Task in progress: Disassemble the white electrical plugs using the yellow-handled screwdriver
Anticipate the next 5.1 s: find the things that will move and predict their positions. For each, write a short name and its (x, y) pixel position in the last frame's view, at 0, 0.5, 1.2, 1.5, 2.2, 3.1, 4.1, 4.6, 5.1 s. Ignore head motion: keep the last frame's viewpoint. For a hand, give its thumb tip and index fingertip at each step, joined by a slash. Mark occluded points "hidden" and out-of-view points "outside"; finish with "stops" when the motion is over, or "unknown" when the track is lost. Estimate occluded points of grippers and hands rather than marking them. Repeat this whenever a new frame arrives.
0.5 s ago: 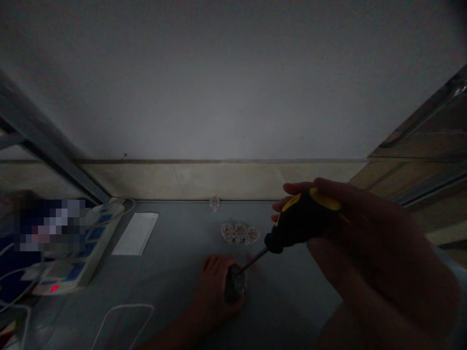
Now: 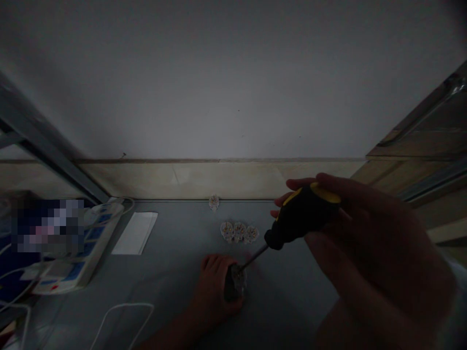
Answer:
yellow and black screwdriver: (277, 236) (277, 236) (271, 234) (273, 240) (276, 237) (276, 242) (271, 233) (269, 228) (277, 229)
right hand: (305, 233)/(322, 183) (300, 230)/(315, 184) (283, 231)/(307, 184) (280, 239)/(317, 193) (296, 226)/(308, 190) (297, 242)/(284, 211) unknown

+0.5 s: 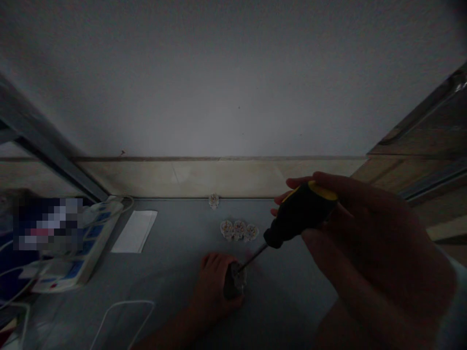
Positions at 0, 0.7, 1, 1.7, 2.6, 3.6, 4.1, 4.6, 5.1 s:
yellow and black screwdriver: (276, 234) (270, 233) (272, 239) (275, 235) (276, 241) (271, 231) (268, 227) (277, 227) (316, 216)
clear plastic plug cover: (239, 282) (237, 283) (237, 282) (238, 281) (239, 282) (238, 281) (239, 281) (239, 281) (243, 291)
right hand: (299, 229)/(315, 181) (282, 230)/(307, 181) (279, 238)/(318, 190) (296, 224)/(308, 187) (296, 241)/(284, 209) unknown

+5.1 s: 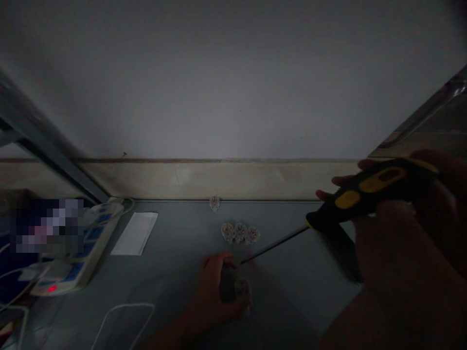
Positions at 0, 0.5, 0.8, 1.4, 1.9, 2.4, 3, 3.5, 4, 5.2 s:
yellow and black screwdriver: (318, 219) (307, 221) (309, 219) (305, 225) (312, 244) (268, 252) (258, 258) stops
clear plastic plug cover: (244, 295) (243, 298) (243, 298) (245, 299) (251, 317) (259, 338) (251, 315) (252, 338) (253, 337) (244, 322)
white plug base plate: (243, 290) (243, 293) (243, 293) (245, 295) (252, 312) (260, 333) (251, 309) (252, 332) (253, 331) (244, 316)
left hand: (240, 296)/(234, 261) (230, 270)/(233, 266) (227, 264)/(231, 262) (234, 279)/(233, 266) (259, 348)/(254, 299) outside/(266, 315) (256, 337)/(256, 299) outside/(256, 317) outside/(258, 318) (246, 348)/(247, 306)
right hand: (385, 189)/(423, 156) (352, 200)/(400, 160) (354, 200)/(407, 158) (333, 210)/(401, 167) (360, 232)/(387, 218) (302, 242)/(309, 240) (289, 250)/(292, 242) (253, 271)/(248, 268) (235, 266)/(241, 264) (239, 270)/(236, 270)

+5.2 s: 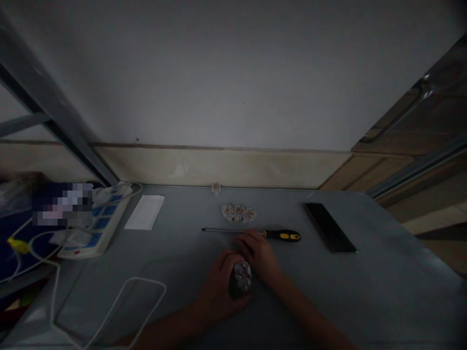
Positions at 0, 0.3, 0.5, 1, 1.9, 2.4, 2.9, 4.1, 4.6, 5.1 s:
clear plastic plug cover: (243, 278) (243, 273) (248, 275) (253, 275) (234, 257) (234, 264) (233, 266) (229, 254) (227, 254) (224, 246)
brass plug pin: hidden hidden hidden hidden hidden hidden (237, 256) (240, 243) stops
left hand: (244, 297)/(246, 266) (242, 289)/(246, 264) (240, 288)/(245, 263) (245, 290)/(244, 260) (239, 268)/(235, 245) (238, 270)/(235, 248) (236, 273)/(238, 251) (234, 262)/(230, 240) (231, 260)/(229, 241) (228, 252)/(221, 233)
right hand: (240, 240)/(237, 242) (242, 271)/(244, 260) (238, 276)/(240, 263) (252, 267)/(246, 263) (241, 253)/(232, 244) (239, 253)/(238, 256) (236, 254)/(239, 261) (240, 247)/(237, 246) (243, 252)/(245, 254) (244, 244)/(244, 246)

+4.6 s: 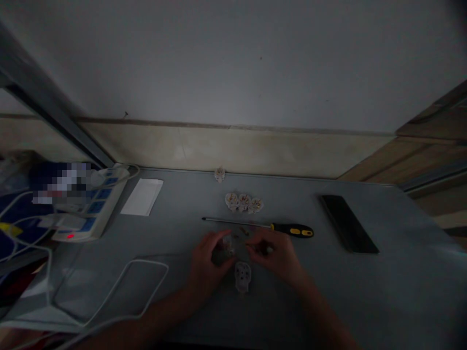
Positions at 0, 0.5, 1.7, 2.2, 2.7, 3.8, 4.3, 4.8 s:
clear plastic plug cover: (228, 246) (225, 238) (232, 249) (222, 238) (234, 249) (251, 268) stops
white plug base plate: (243, 276) (243, 276) (243, 276) (243, 276) (243, 276) (233, 259) (233, 260) (235, 255)
brass plug pin: hidden hidden (238, 249) (250, 243) (251, 237) stops
left hand: (233, 253)/(231, 233) (229, 245)/(222, 225) (239, 259)/(236, 234) (227, 247)/(219, 229) (236, 260)/(233, 239) (235, 278)/(237, 249) (231, 274)/(236, 253) (250, 286)/(246, 253)
right hand: (246, 246)/(247, 249) (247, 238)/(248, 240) (243, 251)/(240, 252) (255, 246)/(252, 247) (253, 234)/(251, 237) (249, 242)/(258, 248) (251, 242)/(254, 240) (249, 243)/(251, 240)

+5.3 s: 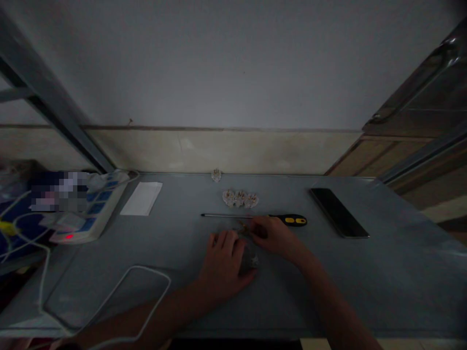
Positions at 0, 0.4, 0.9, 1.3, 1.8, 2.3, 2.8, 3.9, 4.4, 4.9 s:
clear plastic plug cover: (250, 259) (256, 274) (255, 278) (252, 276) (250, 274) (253, 273) (252, 271) (249, 269) stops
brass plug pin: (242, 225) (242, 225) (242, 225) (242, 225) (242, 225) (241, 224) (247, 228) (250, 258) (246, 259) (245, 259)
brass plug pin: (246, 229) (255, 231) (250, 237) (252, 258) (247, 258) (251, 260) (249, 259) hidden hidden hidden
left hand: (257, 269)/(245, 247) (258, 292)/(260, 260) (252, 302)/(251, 260) (251, 295)/(247, 256) (251, 295)/(248, 257) (254, 297)/(249, 258) (252, 295)/(249, 257) (250, 290)/(245, 255) (249, 289)/(246, 250) (247, 284)/(244, 248)
right hand: (247, 234)/(252, 235) (260, 235)/(261, 235) (254, 240)/(257, 240) (255, 264)/(260, 262) (250, 269)/(250, 265) (253, 234)/(241, 226) (252, 230)/(248, 229) (251, 257)/(253, 256) (249, 262)/(248, 263) (246, 263)/(253, 262)

